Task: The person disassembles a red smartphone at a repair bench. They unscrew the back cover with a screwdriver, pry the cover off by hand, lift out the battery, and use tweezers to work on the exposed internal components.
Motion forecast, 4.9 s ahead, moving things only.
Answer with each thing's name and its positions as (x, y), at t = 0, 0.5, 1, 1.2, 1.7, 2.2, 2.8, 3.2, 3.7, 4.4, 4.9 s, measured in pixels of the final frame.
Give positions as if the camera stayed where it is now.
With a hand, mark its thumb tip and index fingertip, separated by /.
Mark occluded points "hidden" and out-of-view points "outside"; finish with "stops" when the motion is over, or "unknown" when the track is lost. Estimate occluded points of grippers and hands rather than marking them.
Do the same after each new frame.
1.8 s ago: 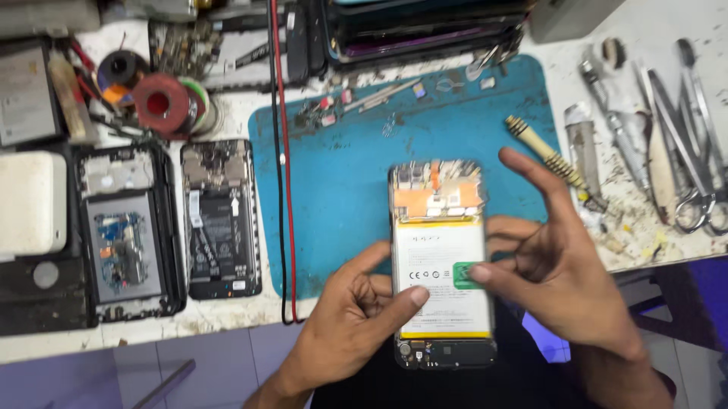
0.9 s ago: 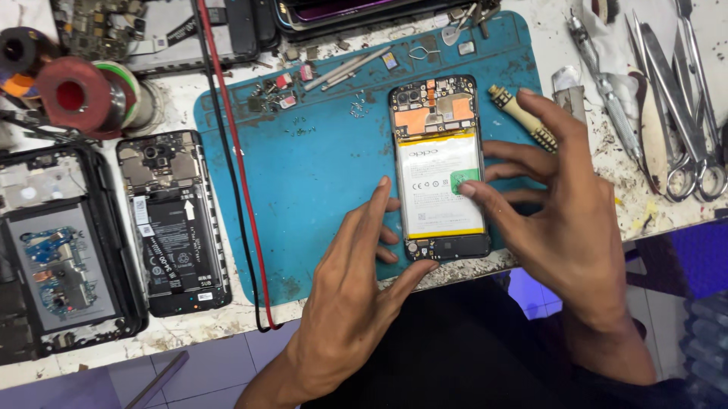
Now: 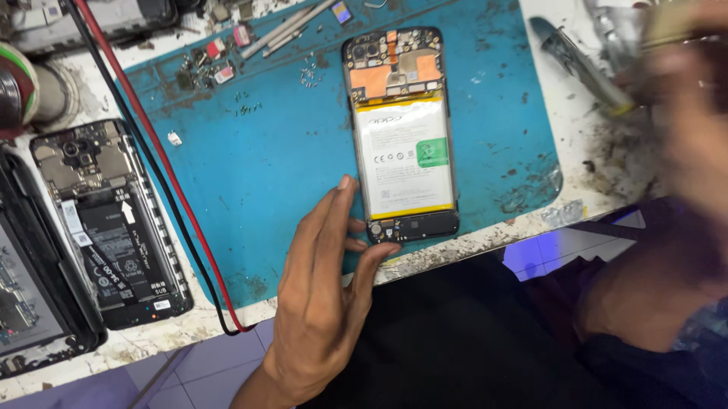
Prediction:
cream-handled screwdriver: (682, 28) (561, 96) (553, 131) (550, 147) (540, 193) (559, 226) (495, 304) (486, 284) (482, 285) (517, 262) (561, 221)
left hand: (391, 250)/(348, 178) (397, 254)/(391, 196) (389, 249)/(389, 196) (387, 246)/(389, 198) (391, 264)/(401, 229) (390, 264)/(402, 229) (437, 287)/(457, 236) (447, 269)/(446, 230) (458, 285)/(426, 227) (423, 257)/(405, 200) (425, 249)/(405, 201)
right hand: (588, 75)/(622, 32) (560, 109)/(595, 87) (622, 109)/(658, 71) (601, 156)/(633, 106) (474, 220)/(479, 193) (469, 240)/(469, 221) (573, 352)/(502, 291) (543, 354)/(499, 302) (558, 351)/(551, 356) (590, 318)/(511, 239) (520, 233)/(505, 204)

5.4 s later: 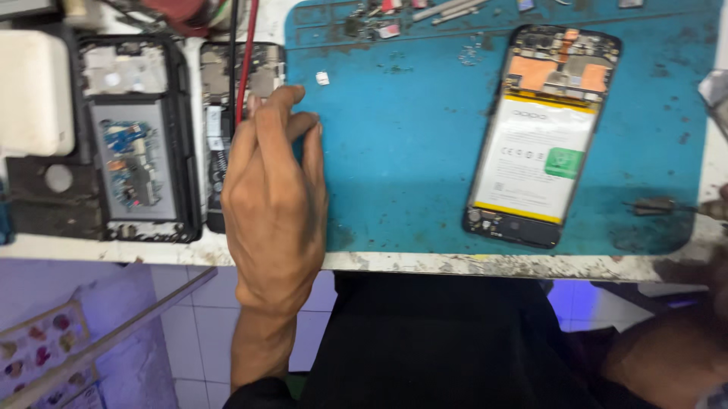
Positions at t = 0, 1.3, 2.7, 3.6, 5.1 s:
cream-handled screwdriver: (717, 209) (655, 251) (578, 309) (581, 310) (654, 285)
left hand: (313, 133)/(296, 96) (500, 273)/(503, 176) (519, 312)/(554, 228) (511, 296)/(540, 220) (494, 257)/(491, 179)
right hand: (727, 212)/(704, 191) (645, 271)/(574, 231) (652, 398)/(586, 330) (578, 405)/(580, 376) (620, 300)/(582, 270)

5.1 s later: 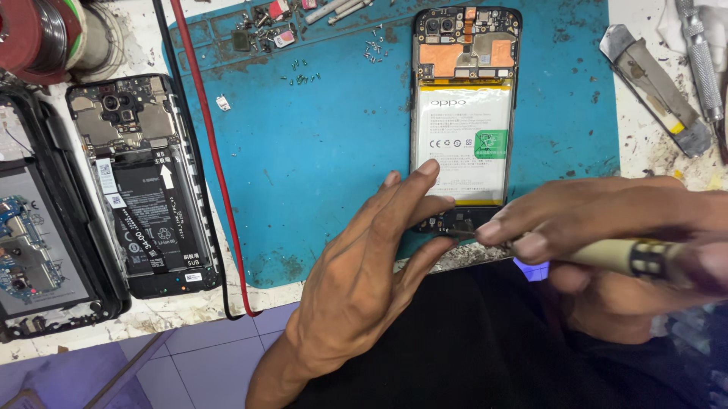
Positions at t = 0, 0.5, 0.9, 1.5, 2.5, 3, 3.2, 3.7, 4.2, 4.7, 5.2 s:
cream-handled screwdriver: (597, 252) (614, 174) (624, 127) (635, 75) (649, 87) stops
long metal tweezers: hidden hidden hidden hidden outside outside outside (660, 148) (549, 267) (625, 282) (579, 314)
tiny silver screw: hidden (315, 186) (230, 156) (223, 148) stops
left hand: (450, 248)/(426, 176) (316, 193)/(259, 137) (221, 160)/(151, 115) (215, 171)/(135, 134) (437, 282)/(384, 206) (436, 274)/(411, 202) (441, 274)/(414, 202) (464, 281)/(438, 206) (471, 282)/(479, 246) (485, 272)/(487, 249) (464, 272)/(454, 211)
right hand: (572, 267)/(532, 246) (650, 159)/(669, 126) unknown

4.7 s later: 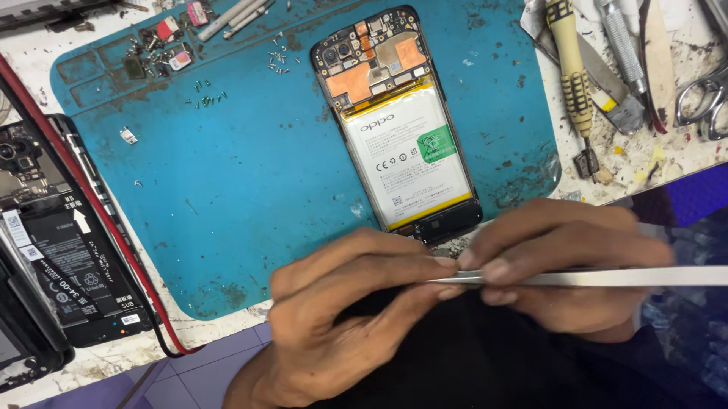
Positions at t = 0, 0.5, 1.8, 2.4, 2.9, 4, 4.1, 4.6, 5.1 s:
long metal tweezers: (557, 278) (534, 306) (569, 291) (535, 309) (497, 318) (487, 259) (487, 254) (507, 252) (474, 243)
left hand: (431, 277)/(425, 255) (416, 276)/(393, 216) (402, 259)/(397, 219) (428, 277)/(413, 225) (423, 264)/(409, 230) (399, 311)/(365, 181) (398, 309)/(365, 184) (392, 260)/(385, 229) (392, 278)/(398, 246)
right hand: (519, 294)/(528, 256) (487, 274)/(506, 262) (506, 260)/(530, 250) (476, 273)/(488, 262) (451, 280)/(471, 283) (389, 274)/(468, 245) (397, 274)/(471, 240) (463, 243)/(464, 225) (474, 247)/(429, 214)

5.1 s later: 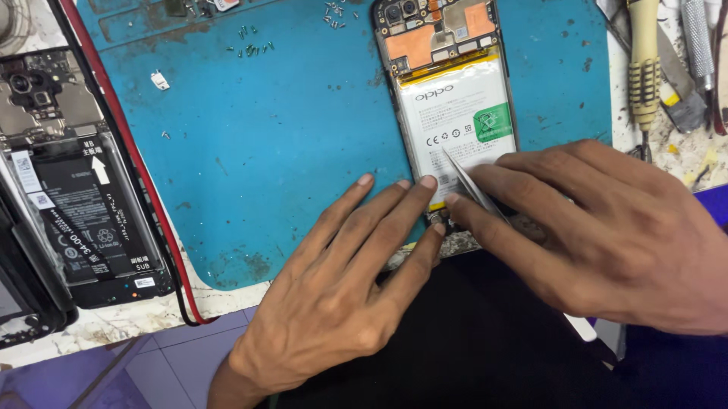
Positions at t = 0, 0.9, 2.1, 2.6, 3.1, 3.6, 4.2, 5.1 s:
opened smartphone with white battery: (453, 108) (453, 108) (450, 104) (473, 146) (466, 175) (400, 181) (408, 177) (392, 180)
long metal tweezers: (512, 233) (627, 250) (495, 254) (554, 245) (698, 231) (578, 260) (566, 272) (495, 279)
left hand: (417, 263)/(427, 231) (433, 228)/(435, 200) (384, 203)/(393, 153) (386, 219)/(479, 115) (425, 234)/(423, 106) (396, 251)/(347, 143) (423, 264)/(418, 183) (442, 252)/(446, 199)
right hand: (502, 239)/(461, 200) (566, 232)/(591, 180) (398, 255)/(495, 212) (460, 246)/(537, 230) (589, 209)/(659, 162) (537, 227)/(557, 202) (503, 238)/(530, 212) (452, 242)/(480, 225)

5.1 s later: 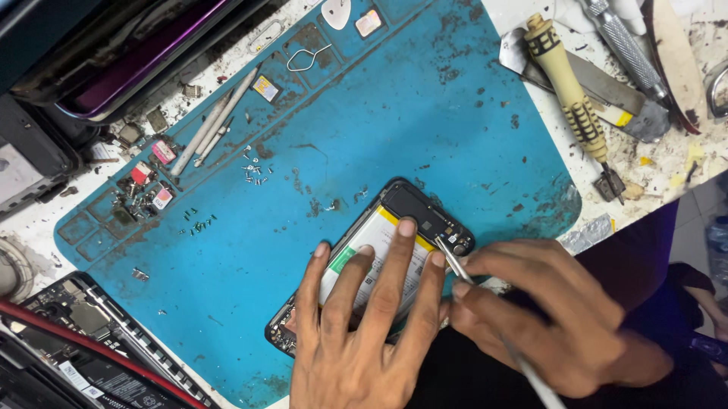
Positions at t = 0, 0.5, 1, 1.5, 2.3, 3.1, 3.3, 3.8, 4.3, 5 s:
opened smartphone with white battery: (370, 273) (370, 273) (370, 273) (370, 273) (363, 263) (360, 293) stops
long metal tweezers: (500, 329) (484, 316) (481, 308) (527, 302) (592, 274) (585, 337) (591, 338) (585, 342) (522, 315) (554, 327)
left hand: (446, 305)/(432, 257) (420, 294)/(425, 253) (413, 293)/(424, 252) (424, 284)/(406, 243) (409, 262)/(371, 222) (442, 336)/(418, 254) (449, 327)/(418, 250) (447, 328)/(415, 255) (447, 330)/(415, 256) (458, 294)/(448, 272)
right hand: (452, 294)/(471, 279) (452, 286)/(452, 270) (444, 290)/(449, 273) (473, 302)/(499, 263) (534, 273)/(557, 232) (511, 313)/(520, 292) (503, 311)/(513, 289) (507, 307)/(521, 293) (477, 302)/(486, 320) (507, 340)/(506, 299)

